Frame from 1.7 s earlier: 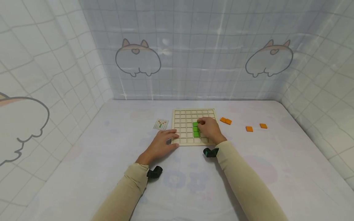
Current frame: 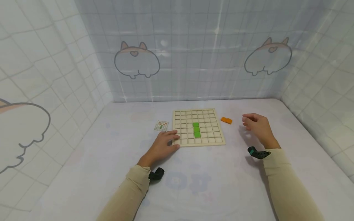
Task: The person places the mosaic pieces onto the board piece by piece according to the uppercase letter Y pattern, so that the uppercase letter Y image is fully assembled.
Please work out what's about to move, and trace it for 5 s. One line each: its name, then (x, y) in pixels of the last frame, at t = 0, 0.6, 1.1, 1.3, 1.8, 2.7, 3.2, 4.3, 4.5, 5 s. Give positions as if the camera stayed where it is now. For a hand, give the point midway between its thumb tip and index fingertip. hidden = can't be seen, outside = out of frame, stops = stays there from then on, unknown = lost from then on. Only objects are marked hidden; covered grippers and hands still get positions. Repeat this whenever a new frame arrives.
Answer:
orange square mosaic tile: (264, 124) (264, 124) (263, 124) (264, 124) (264, 124) (264, 122) (259, 118) (245, 117) (241, 118) (227, 120)
right hand: (239, 117) (263, 119) (263, 123) (263, 123) (261, 124) (260, 121) (256, 118) (240, 116) (237, 117) (221, 120)

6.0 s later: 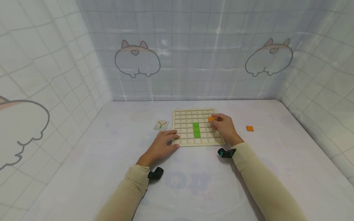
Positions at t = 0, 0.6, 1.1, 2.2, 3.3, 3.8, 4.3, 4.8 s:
orange square mosaic tile: (211, 119) (205, 119) (203, 119) stops
right hand: (207, 118) (202, 118) (199, 118) (199, 119) (212, 120) (227, 117) (248, 116) (257, 121)

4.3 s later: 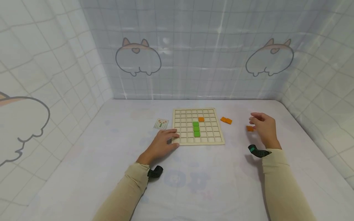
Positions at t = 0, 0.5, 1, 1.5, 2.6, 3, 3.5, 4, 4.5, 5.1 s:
orange square mosaic tile: (250, 128) (250, 128) (249, 128) (250, 128) (252, 126) (251, 126) (247, 121) (244, 121) (237, 119) (219, 115)
right hand: (248, 116) (257, 121) (248, 126) (247, 128) (248, 125) (248, 125) (244, 120) (240, 120) (234, 118) (216, 115)

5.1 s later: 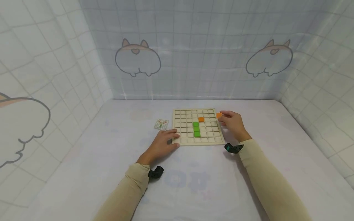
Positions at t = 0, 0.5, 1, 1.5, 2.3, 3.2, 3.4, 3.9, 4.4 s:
orange square mosaic tile: (219, 115) (211, 115) (208, 113) stops
right hand: (216, 115) (208, 113) (204, 112) (204, 113) (204, 114) (204, 116) (205, 116) (216, 113) (227, 117)

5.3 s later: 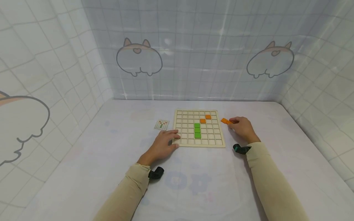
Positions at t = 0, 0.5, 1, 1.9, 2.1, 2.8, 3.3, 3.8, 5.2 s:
orange square mosaic tile: (229, 123) (230, 123) (230, 122) (232, 121) (232, 119) (227, 118) (221, 119) (210, 119) (194, 116)
right hand: (226, 124) (226, 123) (227, 123) (229, 119) (228, 118) (223, 118) (217, 119) (206, 119) (190, 116)

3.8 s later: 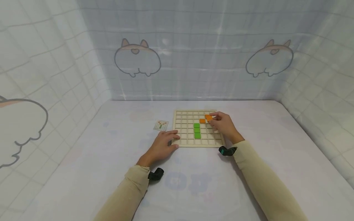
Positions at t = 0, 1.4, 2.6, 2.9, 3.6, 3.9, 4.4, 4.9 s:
orange square mosaic tile: (210, 118) (194, 116) (193, 120) (192, 120) (192, 121) stops
right hand: (205, 119) (189, 116) (188, 119) (188, 120) stops

